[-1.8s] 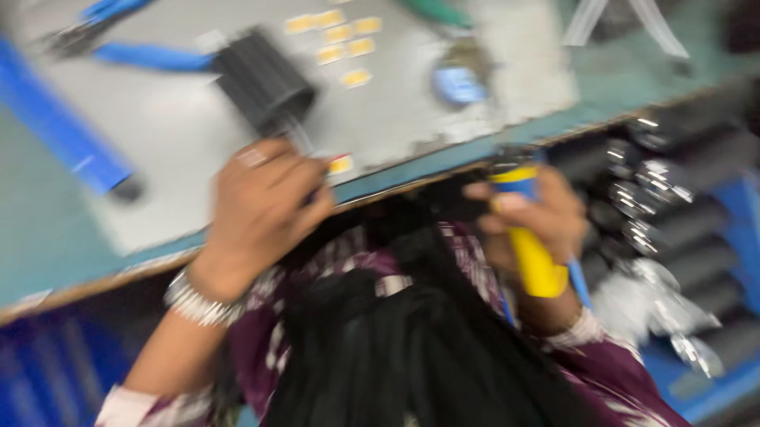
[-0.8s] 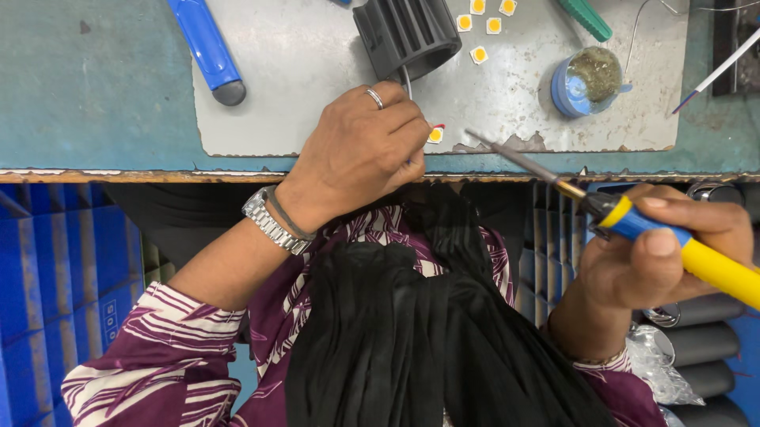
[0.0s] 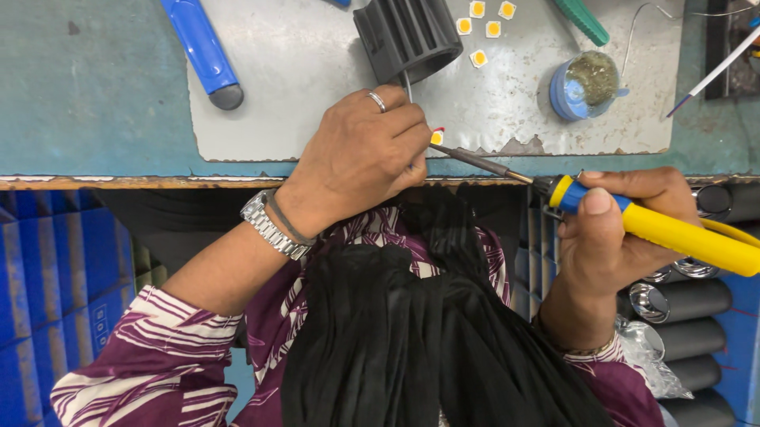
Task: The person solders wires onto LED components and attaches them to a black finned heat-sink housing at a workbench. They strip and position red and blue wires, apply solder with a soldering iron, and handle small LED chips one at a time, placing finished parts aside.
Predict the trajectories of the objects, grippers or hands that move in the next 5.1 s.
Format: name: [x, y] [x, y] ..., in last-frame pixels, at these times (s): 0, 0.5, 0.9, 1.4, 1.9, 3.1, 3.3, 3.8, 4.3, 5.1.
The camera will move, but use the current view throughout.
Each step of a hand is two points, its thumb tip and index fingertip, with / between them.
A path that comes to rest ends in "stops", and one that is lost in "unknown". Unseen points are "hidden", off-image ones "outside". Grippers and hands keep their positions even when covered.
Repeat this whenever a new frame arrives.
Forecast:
yellow and blue soldering iron: [565, 193] [577, 198] [568, 195] [555, 192] [578, 216] [565, 233] [563, 228] [593, 182] outside [647, 182]
white cable with red and blue leads: [408, 90] [405, 88] [407, 89] [408, 87] [408, 94] [391, 108] [390, 105] [383, 94] [336, 68] [423, 17]
left hand: [419, 148]/[411, 144] [413, 148]/[407, 144] [416, 150]/[408, 146] [415, 151]/[409, 144] [413, 159]/[407, 153] [395, 158]/[392, 162] [395, 158]/[392, 160] [390, 143]/[391, 144] [352, 112]/[348, 105] [423, 76]/[419, 83]
right hand: [603, 188]/[605, 184] [623, 201]/[630, 191] [607, 196]/[611, 191] [589, 194]/[598, 186] [611, 229]/[618, 213] [537, 263]/[577, 236] [532, 266]/[578, 230] [572, 220]/[603, 179] [649, 29]/outside [631, 221]/[659, 181]

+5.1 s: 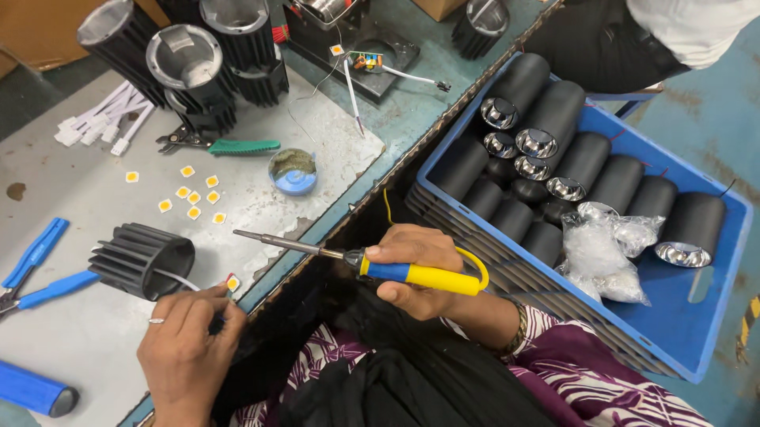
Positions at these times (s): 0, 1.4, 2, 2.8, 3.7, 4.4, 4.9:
yellow and blue soldering iron: [366, 263] [369, 237] [439, 203] [394, 170] [385, 168] [370, 177] [399, 163]
white cable with red and blue leads: [185, 281] [202, 277] [237, 254] [241, 220] stops
left hand: [224, 302]/[222, 312] [245, 301]/[240, 306] [278, 279]/[272, 276] [293, 244]/[280, 242] [287, 245]/[275, 249] stops
right hand: [381, 293]/[374, 254] [381, 260]/[374, 226] [458, 229]/[451, 189] [398, 161]/[407, 143] [382, 155]/[396, 134] [368, 169]/[384, 156] [406, 150]/[412, 133]

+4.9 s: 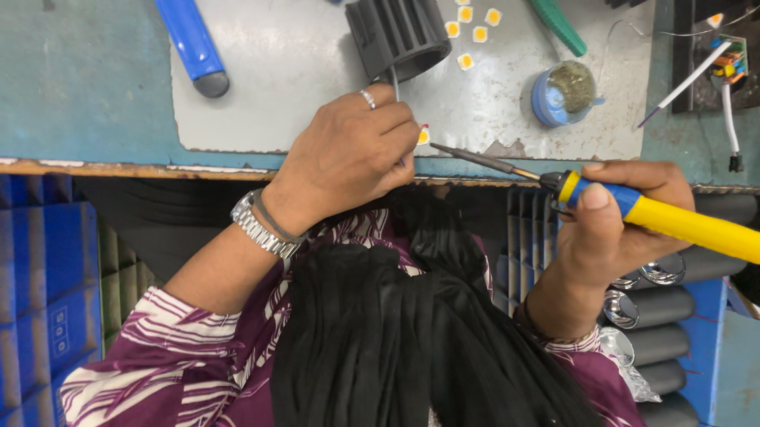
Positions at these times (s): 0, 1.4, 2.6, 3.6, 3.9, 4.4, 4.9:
yellow and blue soldering iron: [570, 189] [380, 115] [379, 101] [372, 103] [374, 106] [378, 110] [376, 114]
white cable with red and blue leads: [395, 85] [312, 89] [305, 95] [299, 102] stops
yellow and white LED chip: [423, 138] [387, 150] [391, 141] [388, 143] [389, 146] [390, 150] hidden
left hand: [409, 145]/[399, 143] [311, 152]/[327, 136] [324, 159]/[319, 155] [313, 163]/[312, 162] [316, 165]/[310, 166] stops
right hand: [600, 193]/[608, 177] [354, 157]/[357, 124] [348, 150]/[360, 117] [345, 159]/[355, 121] [347, 159]/[354, 122] [351, 158]/[359, 125] [357, 162]/[359, 129]

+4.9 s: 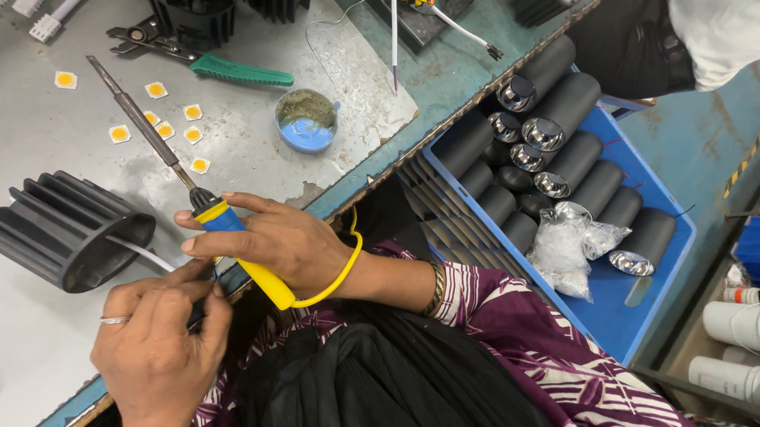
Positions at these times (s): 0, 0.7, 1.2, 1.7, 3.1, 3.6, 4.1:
yellow and blue soldering iron: [213, 213] [212, 211] [210, 212] [212, 215] [207, 211] [218, 216] [516, 102]
right hand: [236, 259]/[201, 242] [232, 254]/[197, 237] [235, 253]/[198, 238] [234, 255]/[199, 241] [229, 262]/[196, 240] [232, 259]/[198, 241] [534, 142]/[540, 99]

